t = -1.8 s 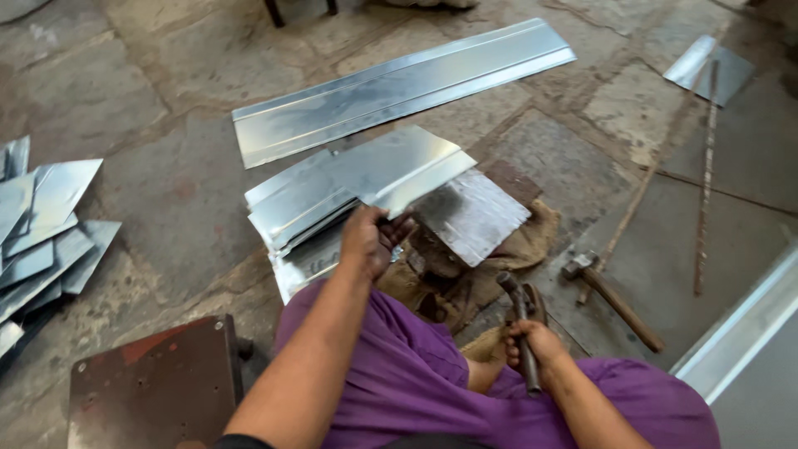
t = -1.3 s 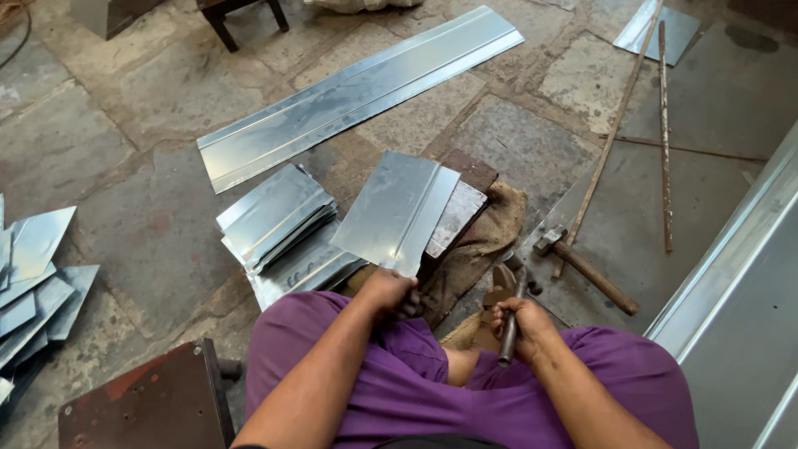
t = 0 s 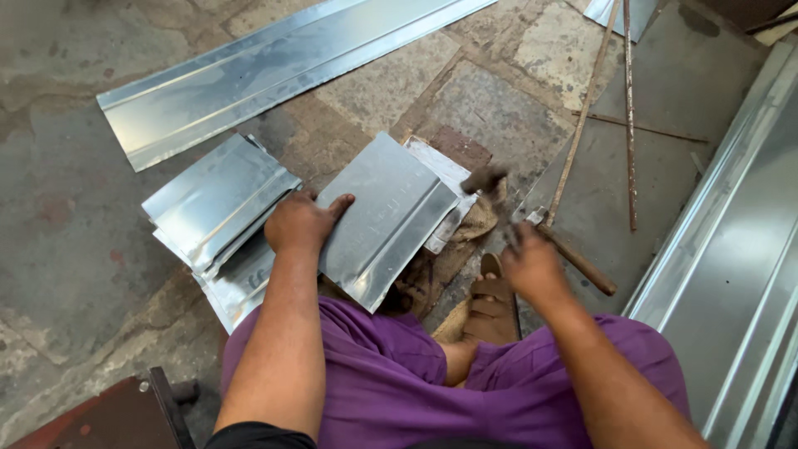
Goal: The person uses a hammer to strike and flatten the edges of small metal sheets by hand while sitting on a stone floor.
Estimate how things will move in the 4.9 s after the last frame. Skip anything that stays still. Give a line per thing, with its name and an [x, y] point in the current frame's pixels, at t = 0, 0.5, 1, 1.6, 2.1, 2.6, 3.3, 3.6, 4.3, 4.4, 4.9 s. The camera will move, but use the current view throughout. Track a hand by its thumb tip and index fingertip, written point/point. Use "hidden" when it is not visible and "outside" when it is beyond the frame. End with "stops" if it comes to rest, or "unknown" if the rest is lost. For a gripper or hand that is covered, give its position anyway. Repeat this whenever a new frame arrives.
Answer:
small ribbed metal sheet: [384, 220] [383, 217] [385, 216] [382, 209] [384, 211] [388, 207] [393, 201] [392, 202] [389, 194] [386, 192] [392, 189]
dark metal-handled hammer: [501, 212] [726, 237] [752, 193] [739, 167] [492, 207] [658, 257] [597, 252] [598, 164] [588, 177] [759, 202] [497, 217]
right hand: [509, 238]/[515, 224] [559, 214]/[571, 205] [676, 178]/[691, 161] [618, 186]/[625, 179] [505, 242]/[509, 227] [520, 241]/[527, 221] [519, 259]/[525, 241] [567, 220]/[575, 214] [565, 226]/[571, 223] [659, 206]/[661, 196] [507, 259]/[509, 239]

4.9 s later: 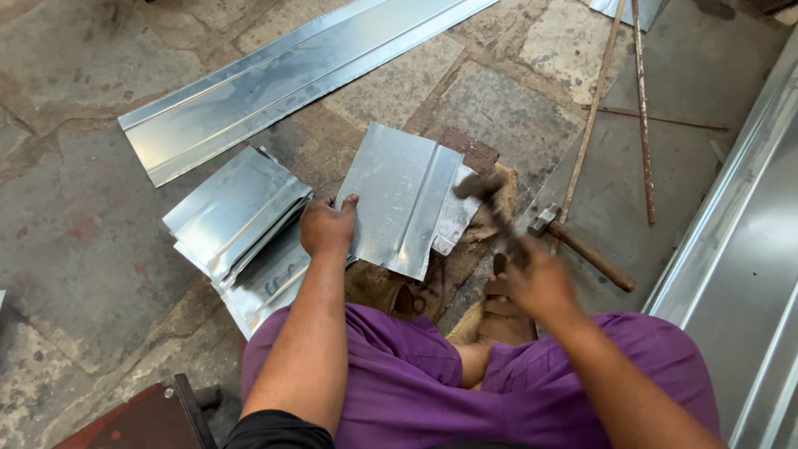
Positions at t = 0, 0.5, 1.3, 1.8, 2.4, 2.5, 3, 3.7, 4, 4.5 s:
small ribbed metal sheet: [398, 200] [396, 197] [391, 193] [390, 191] [391, 190] [391, 189] [388, 192] [394, 233] stops
dark metal-handled hammer: [500, 221] [693, 291] [545, 242] [704, 191] [611, 200] [713, 251] [520, 229] [726, 197] [745, 201] [746, 156]
right hand: [512, 261]/[514, 242] [554, 247]/[560, 229] [513, 257]/[515, 238] [680, 193]/[681, 186] [612, 236]/[574, 232] [681, 281]/[620, 244] [519, 254]/[513, 262] [697, 226]/[635, 225] [552, 219]/[546, 205] [661, 149]/[633, 138]

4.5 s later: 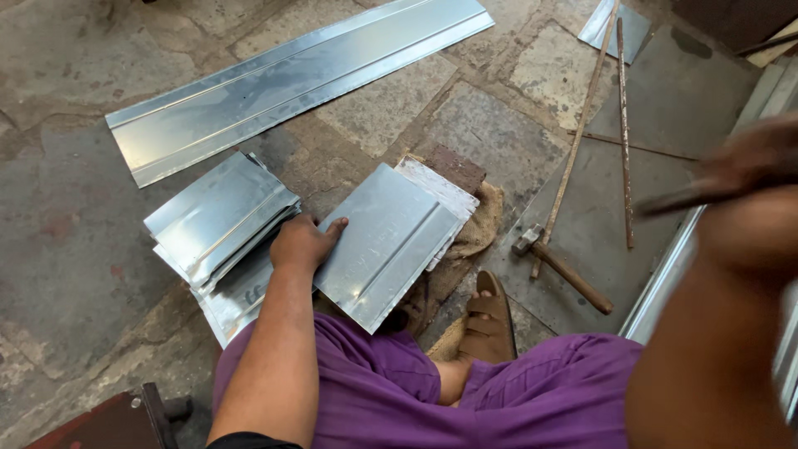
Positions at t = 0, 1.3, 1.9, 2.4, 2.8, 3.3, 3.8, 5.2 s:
dark metal-handled hammer: [736, 190] [593, 129] [513, 181] [480, 218] [643, 171] [562, 171] [543, 167] [477, 220]
right hand: [655, 179]/[627, 166] [602, 180]/[572, 201] [516, 210]/[515, 231] [482, 235]/[481, 229] [609, 221]/[593, 199] [546, 224]/[543, 199] [536, 220]/[536, 199] [481, 238]/[486, 233]

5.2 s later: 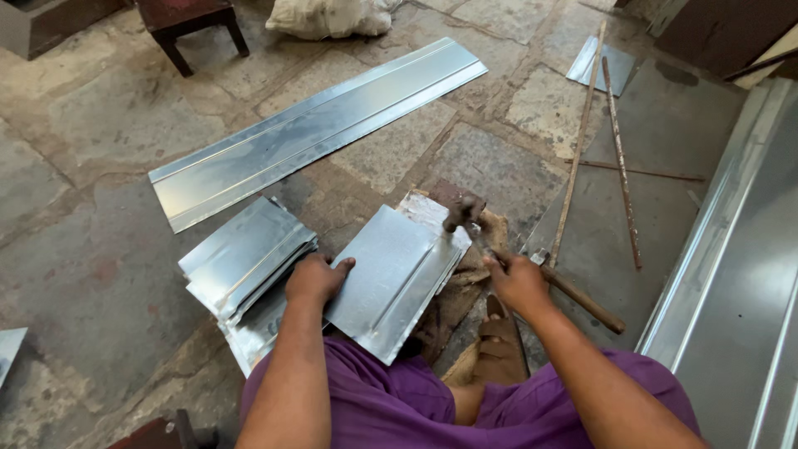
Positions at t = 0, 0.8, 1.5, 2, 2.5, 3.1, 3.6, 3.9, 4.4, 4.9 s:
small ribbed metal sheet: [391, 282] [425, 243] [405, 244] [392, 252] [401, 260] stops
dark metal-handled hammer: [481, 243] [545, 315] [536, 324] [541, 310] [713, 235] [642, 151] [557, 147] [591, 215] [654, 161] [591, 159]
left hand: [353, 261]/[328, 262] [384, 263]/[393, 254] [412, 280]/[399, 288] [361, 256]/[340, 256] [372, 253]/[347, 248] stops
right hand: [486, 260]/[492, 255] [537, 299]/[535, 310] [526, 305]/[526, 320] [531, 312]/[533, 318] [667, 241]/[685, 209] [606, 204]/[615, 179] [552, 194]/[562, 191] [549, 242]/[546, 248] [606, 216]/[617, 184] [582, 211]/[578, 222]

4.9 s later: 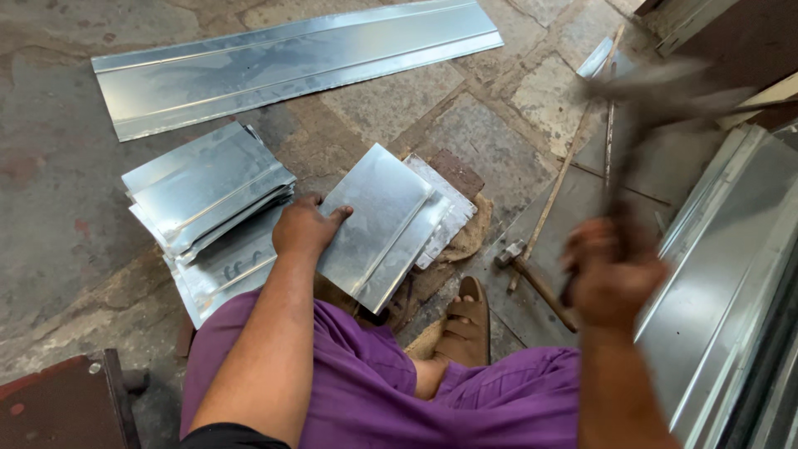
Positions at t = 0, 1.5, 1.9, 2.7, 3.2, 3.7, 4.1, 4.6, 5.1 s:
dark metal-handled hammer: [623, 168] [705, 167] [501, 213] [603, 164] [494, 220] [458, 250] [661, 187] [552, 168] [478, 230]
left hand: [352, 212]/[320, 202] [346, 204]/[328, 192] [345, 205]/[326, 195] [337, 204]/[322, 197] [336, 203]/[318, 198] [332, 201]/[317, 198] [328, 199]/[315, 201] [326, 199]/[312, 202] [347, 218]/[329, 209]
right hand: [598, 221]/[589, 231] [645, 195]/[641, 191] [495, 235]/[510, 218] [575, 203]/[589, 180] [486, 241]/[495, 223] [451, 266]/[465, 243] [604, 220]/[608, 197] [538, 204]/[553, 181] [471, 248]/[480, 223]

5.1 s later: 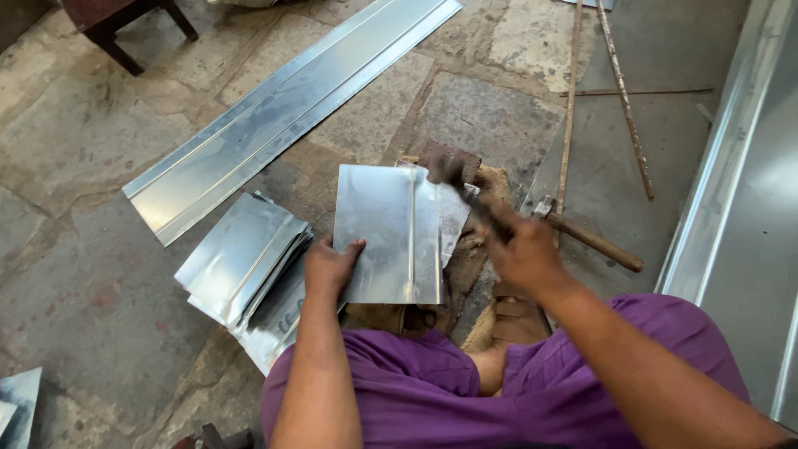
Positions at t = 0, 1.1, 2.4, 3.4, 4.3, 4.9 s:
small ribbed metal sheet: [388, 233] [384, 230] [380, 227] [375, 227] stops
dark metal-handled hammer: [480, 210] [485, 209] [475, 226] [508, 116] [602, 186] [662, 164]
left hand: [362, 241]/[346, 239] [357, 237]/[342, 244] [353, 234]/[340, 243] [345, 234]/[334, 244] stops
right hand: [479, 231]/[481, 202] [482, 227]/[483, 210] [470, 240]/[472, 220] [515, 171]/[523, 141] [539, 213]/[539, 210] [598, 221]/[606, 177]

